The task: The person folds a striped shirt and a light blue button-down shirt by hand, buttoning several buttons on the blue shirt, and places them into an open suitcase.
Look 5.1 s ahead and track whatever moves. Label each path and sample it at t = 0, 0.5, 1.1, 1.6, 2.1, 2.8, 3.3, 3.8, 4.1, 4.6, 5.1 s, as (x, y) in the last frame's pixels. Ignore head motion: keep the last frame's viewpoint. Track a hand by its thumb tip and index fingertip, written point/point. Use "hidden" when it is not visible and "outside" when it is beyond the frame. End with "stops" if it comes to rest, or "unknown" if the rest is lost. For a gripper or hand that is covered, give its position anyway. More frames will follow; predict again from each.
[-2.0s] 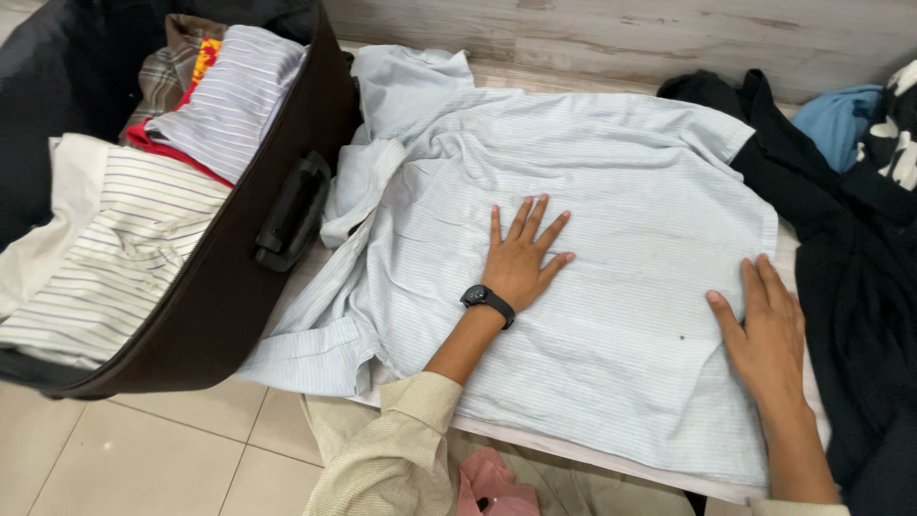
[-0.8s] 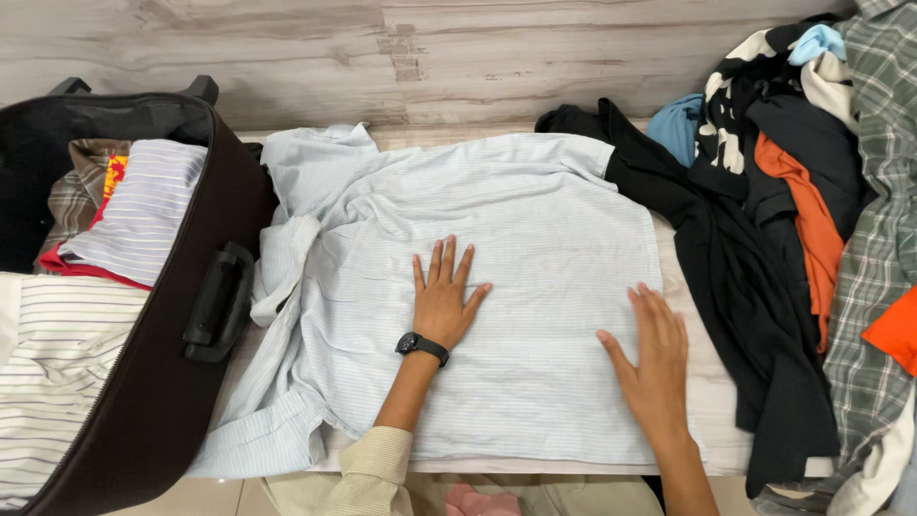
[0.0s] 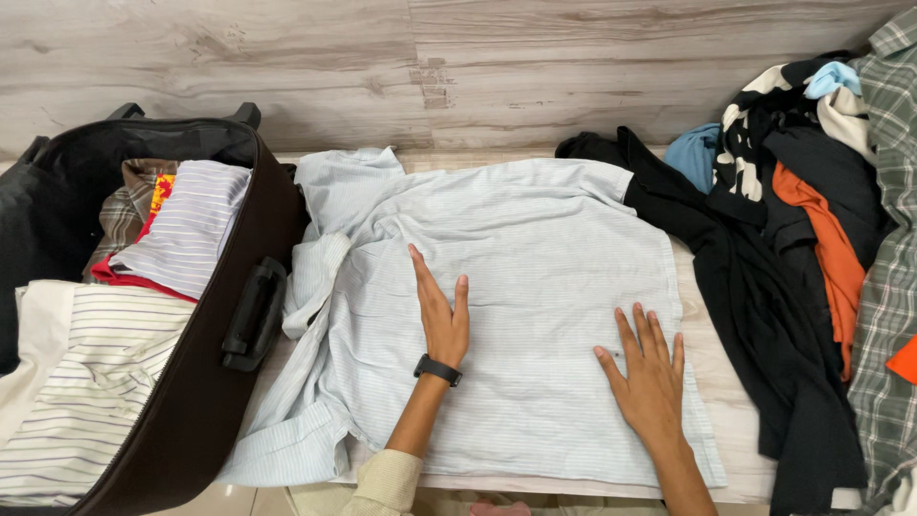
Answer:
light blue button-down shirt: (487, 318) (487, 318) (487, 318) (483, 308) (476, 287) (481, 286) (488, 283) (491, 284) (490, 279) (491, 278) (500, 281)
left hand: (465, 276)/(411, 249) (480, 331)/(475, 314) (448, 379)/(453, 358) (483, 422)/(480, 385) (389, 375)/(393, 349) (342, 384)/(368, 347) (365, 318)/(352, 317) (374, 315)/(355, 324) (394, 315)/(374, 276) (457, 311)/(433, 259) (497, 335)/(466, 289)
right hand: (597, 350)/(620, 313) (595, 390)/(600, 349) (581, 501)/(579, 398) (611, 431)/(602, 409) (647, 335)/(640, 318) (673, 339)/(661, 326) (671, 304)/(667, 299) (661, 290)/(675, 285) (606, 291)/(641, 243) (565, 309)/(581, 259) (602, 327)/(611, 284)

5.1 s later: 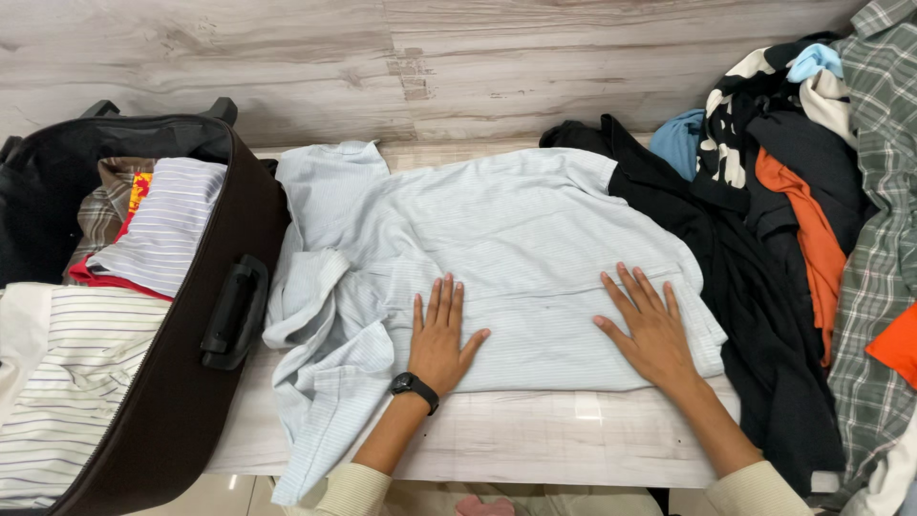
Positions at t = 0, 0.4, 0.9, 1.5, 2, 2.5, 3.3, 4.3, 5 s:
light blue button-down shirt: (490, 275) (502, 281) (498, 281) (496, 282) (490, 279) (482, 287) (491, 288) (490, 300) (495, 301)
left hand: (488, 330)/(456, 284) (492, 341)/(467, 292) (365, 321)/(344, 287) (503, 277)/(490, 216) (433, 319)/(414, 268) (344, 350)/(348, 317) (340, 400)/(356, 364) (300, 403)/(292, 415) (372, 357)/(331, 337)
right hand: (594, 320)/(603, 276) (610, 322)/(616, 278) (462, 323)/(461, 280) (474, 327)/(472, 283) (500, 318)/(493, 276) (525, 318)/(523, 278) (434, 319)/(432, 316) (465, 339)/(469, 284) (476, 358)/(476, 295)

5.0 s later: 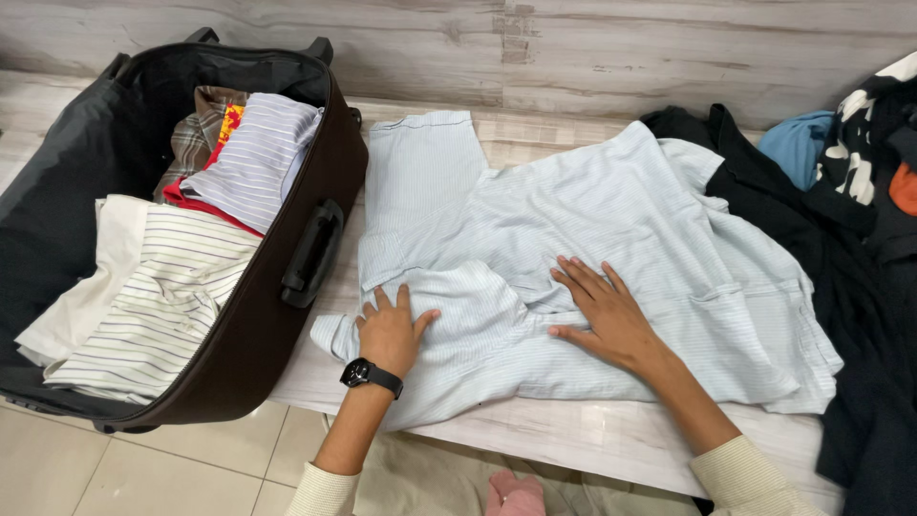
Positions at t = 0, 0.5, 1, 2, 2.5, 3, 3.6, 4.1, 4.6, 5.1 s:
light blue button-down shirt: (570, 280) (570, 280) (572, 270) (552, 287) (558, 285) (551, 286) (550, 282) (550, 274) (558, 279) (563, 281)
left hand: (438, 314)/(399, 288) (479, 279)/(450, 238) (411, 282)/(374, 245) (373, 369)/(359, 384) (398, 234)/(383, 219) (395, 286)/(380, 250) (383, 289)/(370, 282) (387, 365)/(411, 346) (420, 378)/(451, 355) (519, 356)/(518, 310)
right hand: (545, 333)/(554, 270) (522, 246)/(523, 211) (546, 261)/(553, 219) (451, 291)/(463, 281) (461, 336)/(460, 333) (471, 321)/(439, 300) (452, 266)/(400, 242) (546, 328)/(498, 296) (539, 289)/(541, 300) (548, 299)/(554, 277)

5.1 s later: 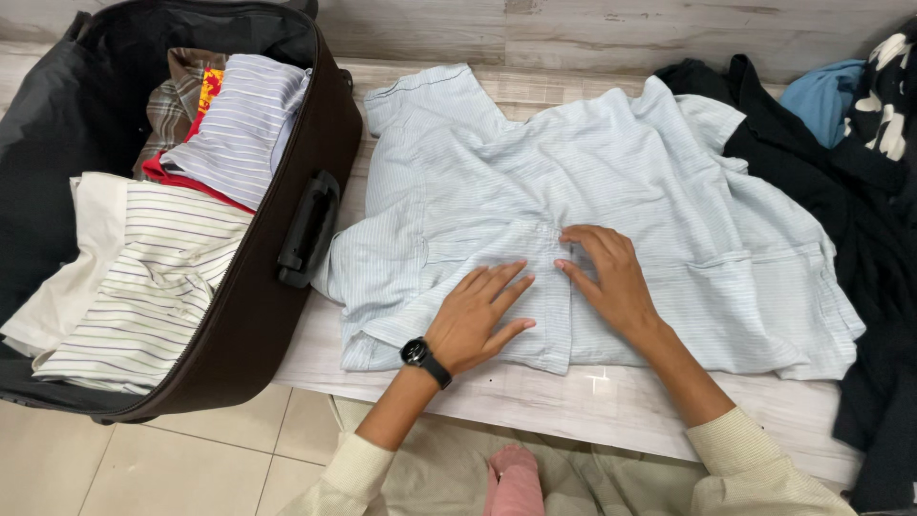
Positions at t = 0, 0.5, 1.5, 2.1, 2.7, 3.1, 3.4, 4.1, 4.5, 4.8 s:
light blue button-down shirt: (576, 244) (574, 260) (540, 271) (536, 270) (543, 269) (551, 289) (547, 296) (550, 292) (566, 298) (578, 295)
left hand: (531, 324)/(529, 276) (522, 326)/(520, 271) (473, 229)/(456, 182) (438, 167)/(434, 151) (437, 151)/(426, 145) (414, 236)/(408, 218) (419, 290)/(425, 277) (554, 284)/(535, 240) (628, 296)/(611, 247) (465, 236)/(444, 199)
right hand: (560, 263)/(566, 240) (593, 286)/(612, 240) (673, 146)/(687, 129) (676, 159)/(692, 149) (682, 156)/(702, 148) (731, 220)/(748, 205) (772, 278)/(782, 266) (647, 250)/(666, 215) (726, 268)/(741, 233) (699, 247)/(721, 223)

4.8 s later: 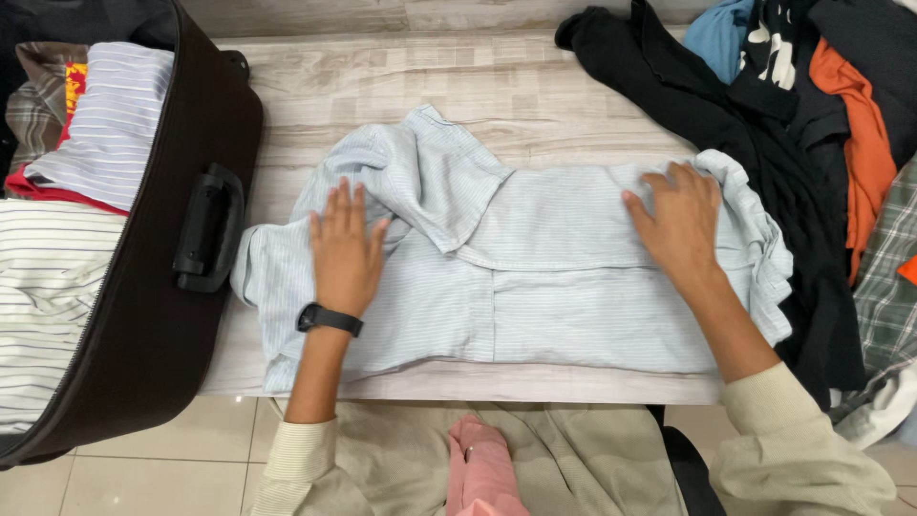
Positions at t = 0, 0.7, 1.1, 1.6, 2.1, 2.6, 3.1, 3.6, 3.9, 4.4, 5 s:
light blue button-down shirt: (513, 265) (527, 273) (526, 275) (519, 278) (515, 274) (504, 275) (518, 275) (506, 269) (499, 274) (474, 273) (493, 275)
left hand: (384, 221)/(357, 185) (338, 232)/(340, 217) (255, 226)/(280, 207) (254, 179)/(252, 165) (330, 225)/(301, 189) (314, 230)/(310, 207) (298, 232)/(285, 192) (441, 225)/(428, 185) (564, 251)/(545, 203) (456, 253)/(450, 210) (515, 258)/(507, 214)
right hand: (622, 202)/(641, 175) (439, 138)/(441, 137) (462, 243)/(451, 221) (452, 262)/(447, 212) (447, 264)/(444, 221) (366, 374)/(359, 360) (480, 224)/(471, 219) (525, 239)/(524, 219) (650, 248)/(660, 224) (666, 231)/(728, 215) (742, 210)/(734, 187)

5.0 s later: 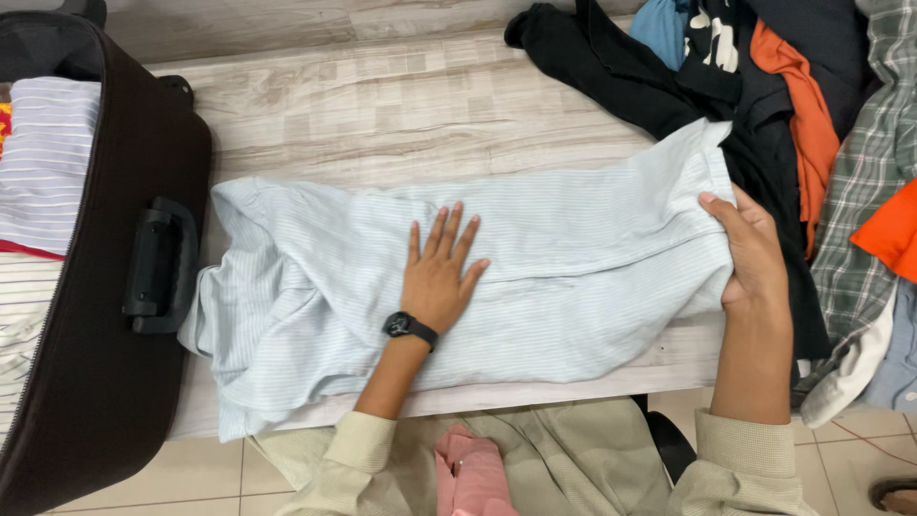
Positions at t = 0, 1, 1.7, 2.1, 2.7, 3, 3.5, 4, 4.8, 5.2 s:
light blue button-down shirt: (466, 280) (401, 292) (405, 293) (397, 297) (405, 292) (411, 291) (500, 279) (502, 255) (488, 257) (473, 267)
left hand: (486, 261)/(474, 217) (429, 269)/(451, 258) (397, 267)/(362, 240) (388, 250)/(389, 231) (441, 240)/(440, 203) (481, 292)/(458, 244) (539, 264)/(533, 225) (368, 266)/(412, 229) (522, 306)/(499, 248) (371, 301)/(412, 264)
right hand: (702, 197)/(693, 175) (440, 312)/(446, 240) (421, 282)/(421, 246) (432, 286)/(424, 250) (466, 306)/(455, 292) (576, 275)/(599, 255) (624, 257)/(620, 224) (443, 234)/(477, 183) (503, 212)/(491, 187) (569, 261)/(543, 237)

